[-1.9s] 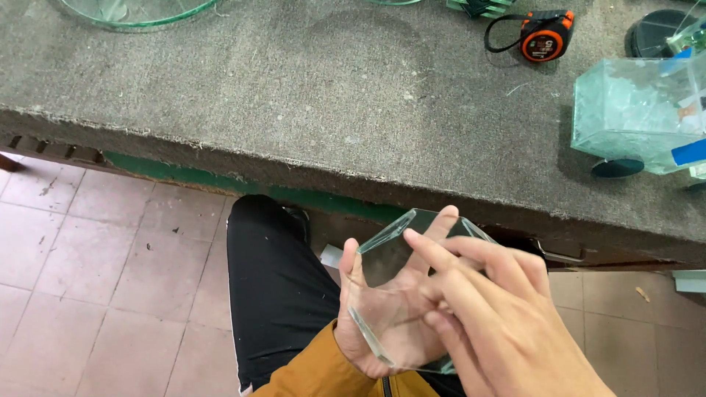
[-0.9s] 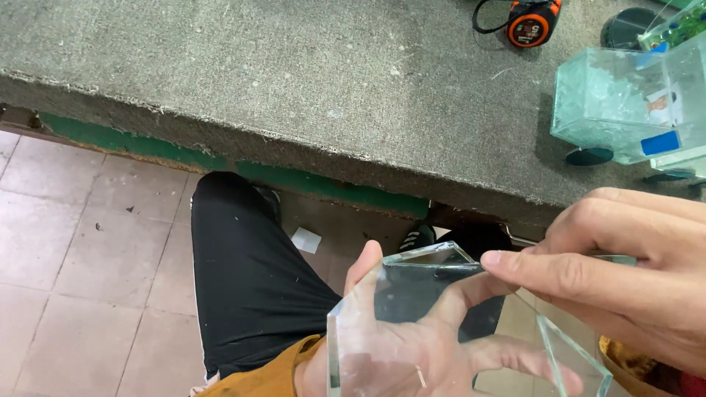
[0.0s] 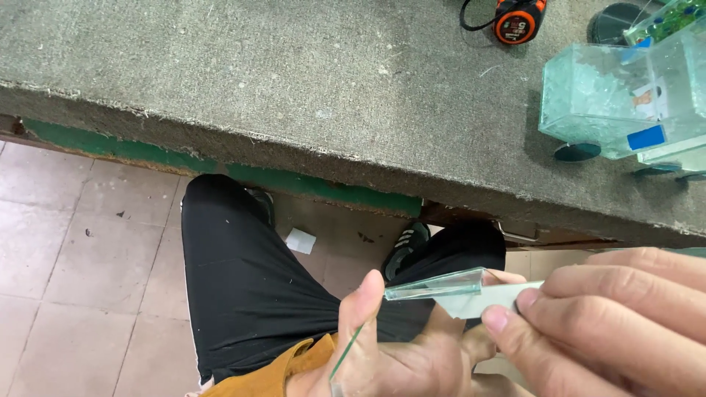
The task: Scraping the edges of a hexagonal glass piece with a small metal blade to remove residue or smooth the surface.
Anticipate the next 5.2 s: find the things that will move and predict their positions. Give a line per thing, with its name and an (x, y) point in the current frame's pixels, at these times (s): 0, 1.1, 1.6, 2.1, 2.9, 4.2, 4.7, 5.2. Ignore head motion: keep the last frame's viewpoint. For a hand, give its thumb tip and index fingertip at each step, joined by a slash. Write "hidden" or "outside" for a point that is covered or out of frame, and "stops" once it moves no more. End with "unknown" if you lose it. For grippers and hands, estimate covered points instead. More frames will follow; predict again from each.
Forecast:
clear polygonal glass piece: (447, 351) (447, 354) (443, 363) (417, 284) (359, 61) hidden hidden (375, 87)
small metal blade: (505, 298) hidden hidden (618, 256) (353, 80) (300, 78) (303, 77) (308, 80)
left hand: (373, 273)/(488, 280) (378, 281)/(528, 286) (372, 285)/(516, 288) (319, 209)/(456, 183) (294, 55)/outside unknown

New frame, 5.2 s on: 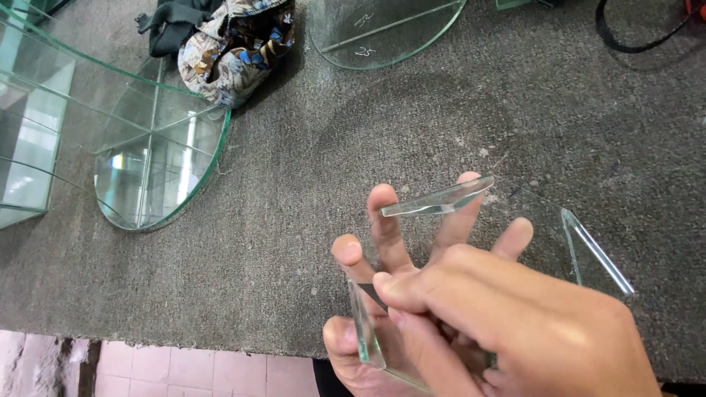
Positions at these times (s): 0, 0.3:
left hand: (355, 323)/(351, 226) (359, 312)/(392, 192)
right hand: (472, 270)/(487, 220) (404, 309)/(408, 340)

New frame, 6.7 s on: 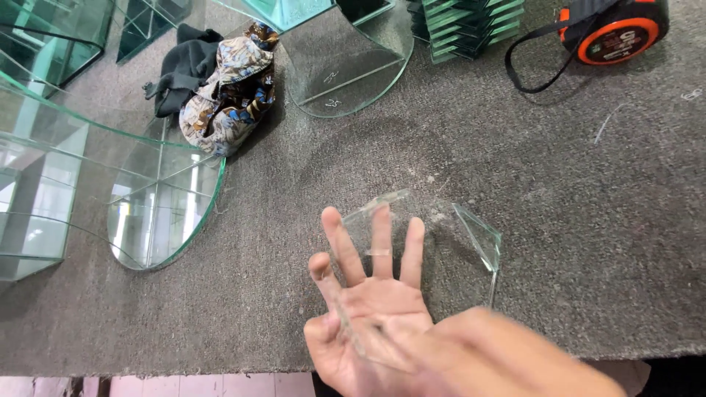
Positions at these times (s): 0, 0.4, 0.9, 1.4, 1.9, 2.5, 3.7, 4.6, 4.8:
clear polygonal glass piece: (413, 281) (421, 281) (458, 285) stops
small metal blade: (397, 344) (496, 327) (395, 321) (379, 327) (373, 321) hidden (407, 313) (408, 308) (408, 307)
left hand: outside/(335, 375) (346, 316)/(317, 266) (402, 354)/(351, 282) (397, 369)/(350, 320) (391, 349)/(354, 312) (418, 357)/(354, 319) (422, 357)/(352, 311) (408, 336)/(349, 287) (411, 340)/(351, 288)
right hand: (319, 332)/(293, 270) (508, 320)/(474, 301) (411, 318)/(377, 301) (394, 324)/(371, 313) (401, 327)/(375, 312) (434, 385)/(409, 334) (426, 311)/(401, 311) (427, 308)/(422, 317) (423, 309)/(420, 315)

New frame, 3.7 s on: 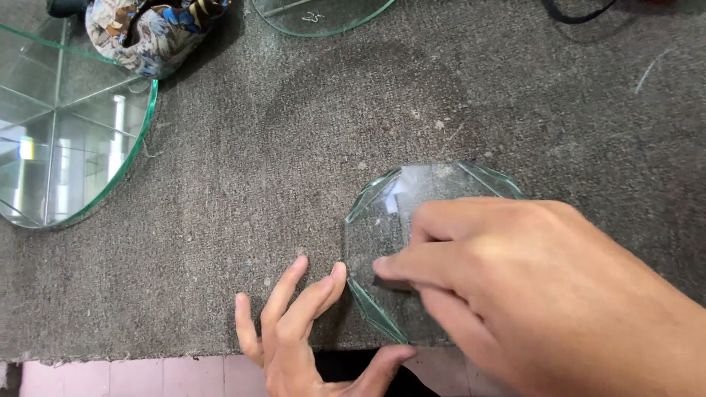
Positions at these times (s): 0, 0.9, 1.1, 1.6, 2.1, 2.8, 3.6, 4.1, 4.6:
small metal blade: (397, 283) (396, 277) (395, 276) (403, 281) (405, 286) (399, 279) (383, 253) (401, 281) (416, 302)
left hand: (415, 335)/(330, 282) (399, 312)/(325, 253) (402, 315)/(327, 254) (411, 321)/(329, 254) stops
right hand: (423, 282)/(388, 281) (419, 278)/(411, 288) (414, 278)/(409, 285) (417, 276)/(421, 289) (421, 280)/(411, 293) (407, 274)/(419, 290) (395, 242)/(386, 258) (413, 280)/(427, 292) (428, 291)/(424, 305)

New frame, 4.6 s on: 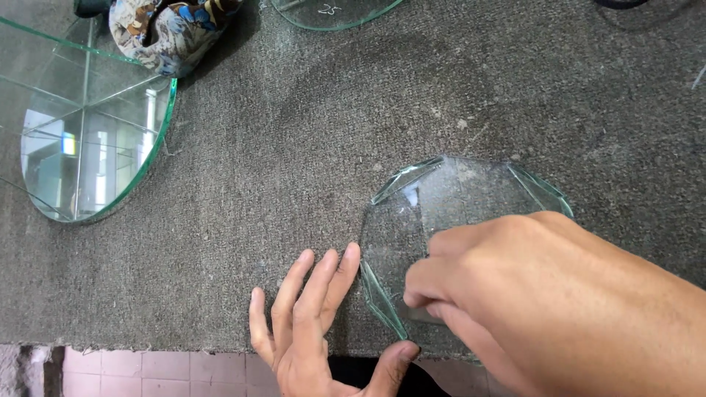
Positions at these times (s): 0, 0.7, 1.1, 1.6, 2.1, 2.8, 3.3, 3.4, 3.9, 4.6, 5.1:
small metal blade: (426, 315) (401, 289) (385, 273) (415, 301) (423, 314) (400, 281) outside outside outside outside outside
left hand: (416, 337)/(334, 259) (416, 339)/(340, 259) (415, 341)/(337, 258) (414, 340)/(336, 262) (416, 340)/(338, 261) (416, 343)/(335, 260) (449, 361)/(401, 283) (465, 375)/(399, 284) (419, 364)/(370, 275) outside outside
right hand: (439, 305)/(435, 318) (415, 278)/(427, 298) (393, 268)/(419, 289) (423, 296)/(445, 320) (426, 303)/(448, 330) (403, 270)/(421, 292) outside/(611, 394) outside outside outside outside

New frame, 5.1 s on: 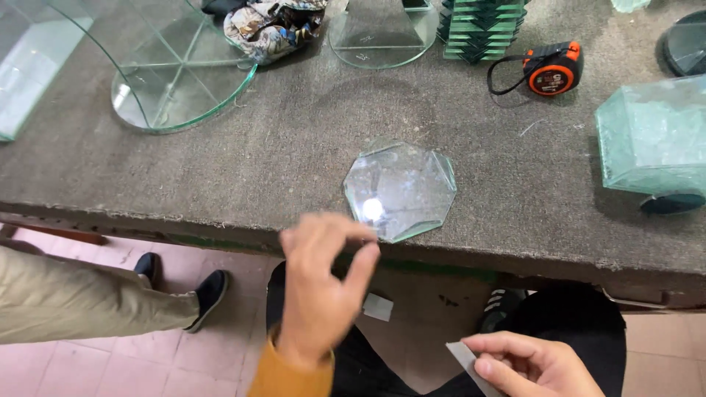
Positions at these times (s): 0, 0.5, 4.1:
clear polygonal glass piece: (399, 191) (399, 191) (425, 251)
small metal blade: (474, 369) (435, 366) hidden
left hand: (377, 246)/(375, 244) (409, 334)/(380, 356) (368, 257)/(365, 234)
right hand: (478, 365)/(463, 345) (441, 363)/(441, 369) unknown

